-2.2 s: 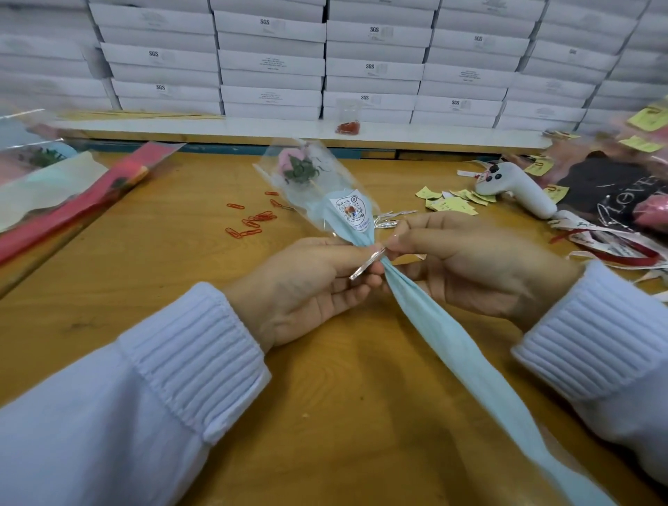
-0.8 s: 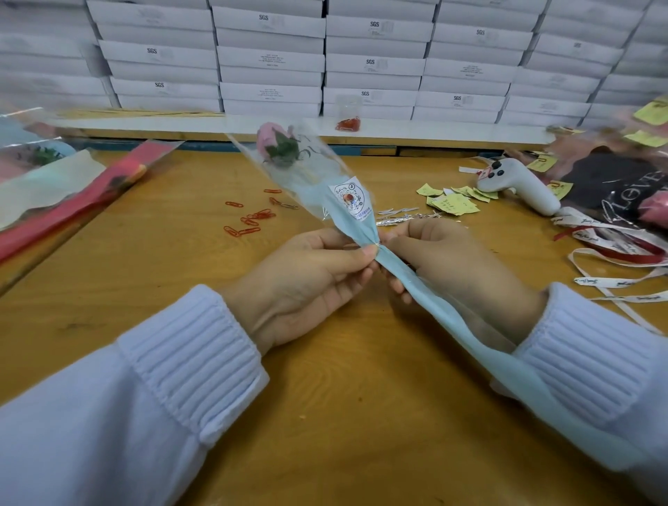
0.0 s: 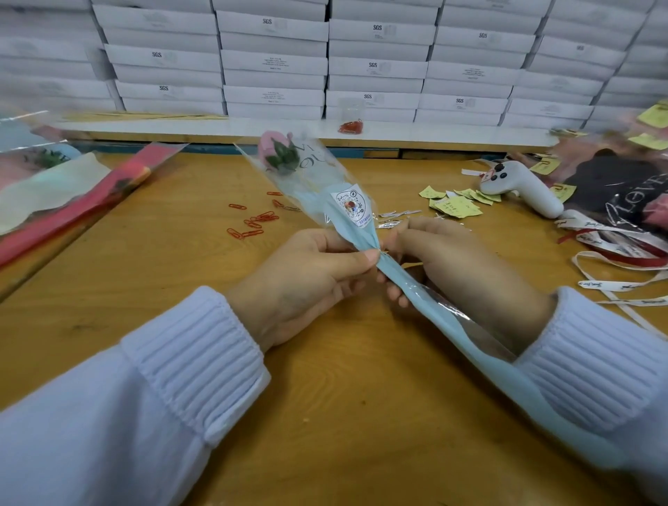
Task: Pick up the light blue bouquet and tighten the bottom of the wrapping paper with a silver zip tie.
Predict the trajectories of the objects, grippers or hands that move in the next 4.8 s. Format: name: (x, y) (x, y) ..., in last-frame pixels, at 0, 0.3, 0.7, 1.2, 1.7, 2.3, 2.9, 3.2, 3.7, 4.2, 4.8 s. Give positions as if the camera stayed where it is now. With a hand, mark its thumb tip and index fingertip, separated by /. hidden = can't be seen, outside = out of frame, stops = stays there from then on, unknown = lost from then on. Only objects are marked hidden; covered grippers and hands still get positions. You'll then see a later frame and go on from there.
light blue wrapped rose bouquet: (398, 275) (393, 290) (397, 283) (402, 280) (403, 279) (406, 273) (399, 276) (408, 278) (408, 280) (423, 285) (421, 277)
silver twist tie: (381, 252) (376, 251) (368, 248) (369, 247) (371, 247) (372, 239) (375, 246) (374, 240) (377, 241) (381, 244) (383, 233)
left hand: (377, 258)/(391, 258) (372, 265)/(386, 260) (366, 258)/(381, 256) (361, 259)/(383, 251) (378, 250)/(381, 248) (366, 252)/(382, 252) (371, 258)/(391, 258) (372, 251)/(391, 249) (377, 243)/(390, 262) (377, 257)/(388, 273) (380, 240)/(389, 249)
right hand: (380, 243)/(374, 248) (354, 259)/(354, 245) (361, 251)/(352, 240) (372, 251)/(346, 229) (372, 250)/(353, 228) (378, 242)/(353, 224) (383, 249)/(353, 228) (380, 233)/(368, 219) (378, 235)/(355, 208) (379, 238)/(358, 220) (372, 230)/(358, 215)

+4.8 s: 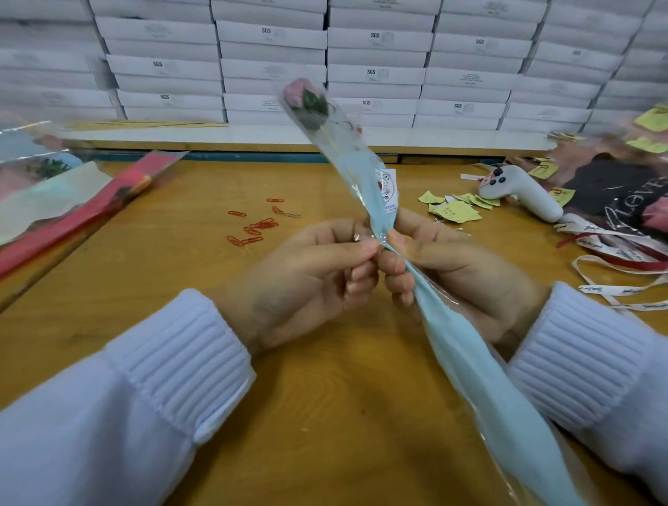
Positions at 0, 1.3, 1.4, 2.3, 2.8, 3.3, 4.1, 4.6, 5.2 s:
light blue wrapped rose bouquet: (420, 284) (404, 289) (403, 289) (411, 276) (410, 278) (394, 273) (379, 294) (379, 290) (377, 297)
silver twist tie: (381, 240) (378, 252) (379, 253) (382, 235) (383, 240) (383, 236) (374, 249) hidden hidden
white printed ribbon: (642, 307) (642, 307) (642, 307) (642, 307) (642, 307) (642, 307) (642, 307) (642, 307) (535, 305)
left hand: (378, 248)/(387, 256) (375, 255)/(381, 274) (380, 258)/(386, 274) (367, 228)/(372, 269) (383, 248)/(384, 270) (376, 241)/(393, 261) (395, 277)/(411, 293) (389, 263)/(391, 270) (385, 277)/(384, 276)
right hand: (370, 237)/(356, 223) (377, 252)/(346, 225) (380, 251)/(349, 226) (389, 232)/(363, 212) (383, 237)/(353, 220) (383, 238)/(358, 226) (374, 255)/(381, 248) (370, 268)/(373, 264) unknown

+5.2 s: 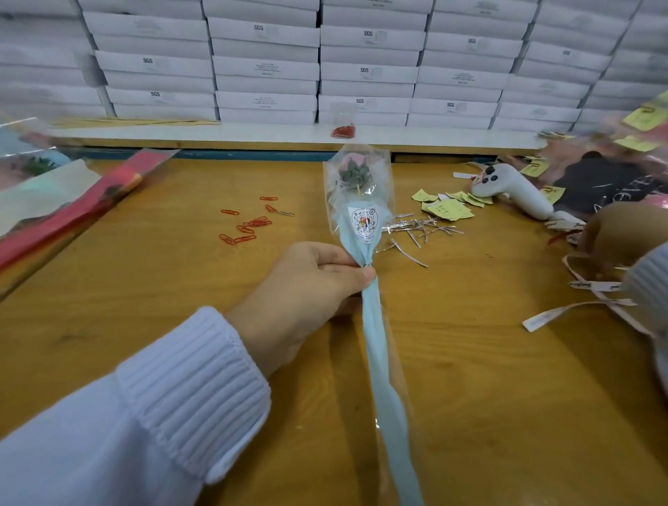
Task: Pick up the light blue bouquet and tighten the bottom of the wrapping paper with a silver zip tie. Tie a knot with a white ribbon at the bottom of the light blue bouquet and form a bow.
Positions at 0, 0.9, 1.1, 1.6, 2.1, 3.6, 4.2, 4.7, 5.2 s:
light blue wrapped rose bouquet: (371, 294) (392, 294) (384, 296) (388, 308) stops
silver twist tie: hidden (389, 261) (380, 263) (385, 273) (389, 284) (389, 284) (389, 284) hidden hidden
white printed ribbon: (523, 299) (376, 298) (363, 307) (400, 288) (367, 285) (343, 282) (382, 292) (375, 283) (364, 276)
left hand: (378, 274)/(377, 273) (397, 276)/(403, 267) (388, 280)/(396, 274) (397, 281)/(371, 309) (326, 273)/(321, 285) (306, 225)/(281, 246) (340, 215)/(357, 221) (367, 257)/(364, 228) (375, 260)/(385, 250)

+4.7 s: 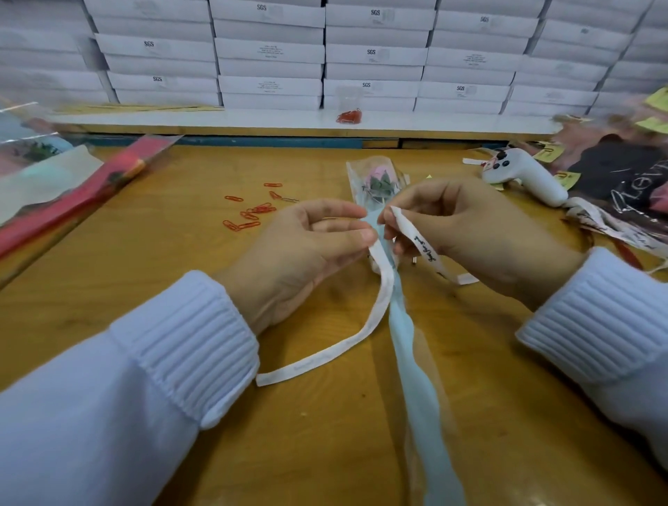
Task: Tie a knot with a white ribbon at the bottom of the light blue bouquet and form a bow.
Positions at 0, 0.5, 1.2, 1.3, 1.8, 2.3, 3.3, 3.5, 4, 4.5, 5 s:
white printed ribbon: (384, 266) (372, 258) (391, 274) (395, 282) (389, 266) (376, 264) (373, 262) (371, 261) (368, 251) (378, 241) (372, 241)
left hand: (375, 242)/(371, 212) (382, 246)/(392, 236) (392, 254)/(398, 235) (398, 259)/(397, 242) (376, 235)/(371, 229) (370, 222)/(375, 230) (382, 234)/(391, 232) (370, 233)/(379, 235) (365, 232)/(382, 230) (362, 233)/(371, 234) (366, 226)/(373, 233)
right hand: (385, 215)/(375, 223) (384, 229)/(371, 210) (396, 233)/(395, 214) (395, 231)/(393, 214) (425, 188)/(440, 166) (464, 176)/(449, 167) (371, 256)/(363, 219) (371, 254)/(358, 227) (362, 257)/(370, 227) (386, 244)/(378, 240) (379, 239)/(370, 247)

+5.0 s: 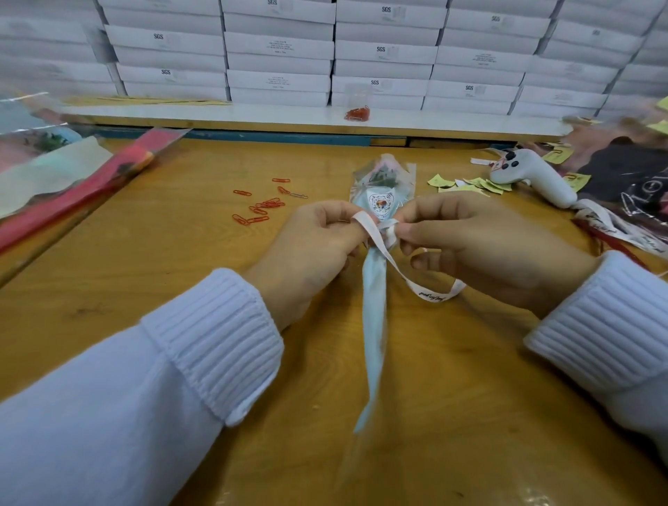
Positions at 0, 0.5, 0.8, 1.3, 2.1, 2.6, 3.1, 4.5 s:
white printed ribbon: (383, 238) (386, 242) (377, 249) (375, 239) (372, 244) (375, 248) (374, 248) (370, 252)
left hand: (376, 223)/(383, 230) (375, 219)/(384, 248) (377, 220)/(382, 247) (371, 214)/(377, 237) (367, 224)/(385, 228) (369, 231)/(383, 236) (363, 226)/(377, 232) (344, 231)/(364, 238)
right hand: (390, 236)/(382, 243) (404, 202)/(402, 216) (377, 261)/(379, 251) (451, 189)/(463, 222) (375, 233)/(375, 241) (376, 258)/(380, 255) (382, 248)/(384, 255) (370, 259)/(378, 267)

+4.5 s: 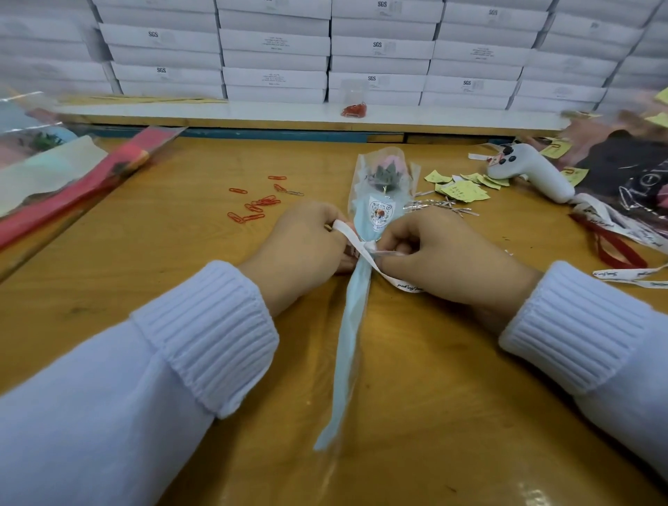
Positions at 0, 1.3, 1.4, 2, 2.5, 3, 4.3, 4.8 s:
left hand: (339, 228)/(359, 234) (355, 218)/(361, 235) (357, 219)/(360, 237) (330, 228)/(346, 233) (313, 225)/(324, 241) (376, 241)/(349, 245) (328, 170)/(324, 215) (283, 219)/(295, 220)
right hand: (365, 255)/(374, 264) (374, 248)/(378, 254) (367, 243)/(373, 250) (378, 232)/(389, 247) (404, 238)/(411, 254) (369, 243)/(369, 253) (382, 239)/(390, 253) (381, 240)/(388, 255)

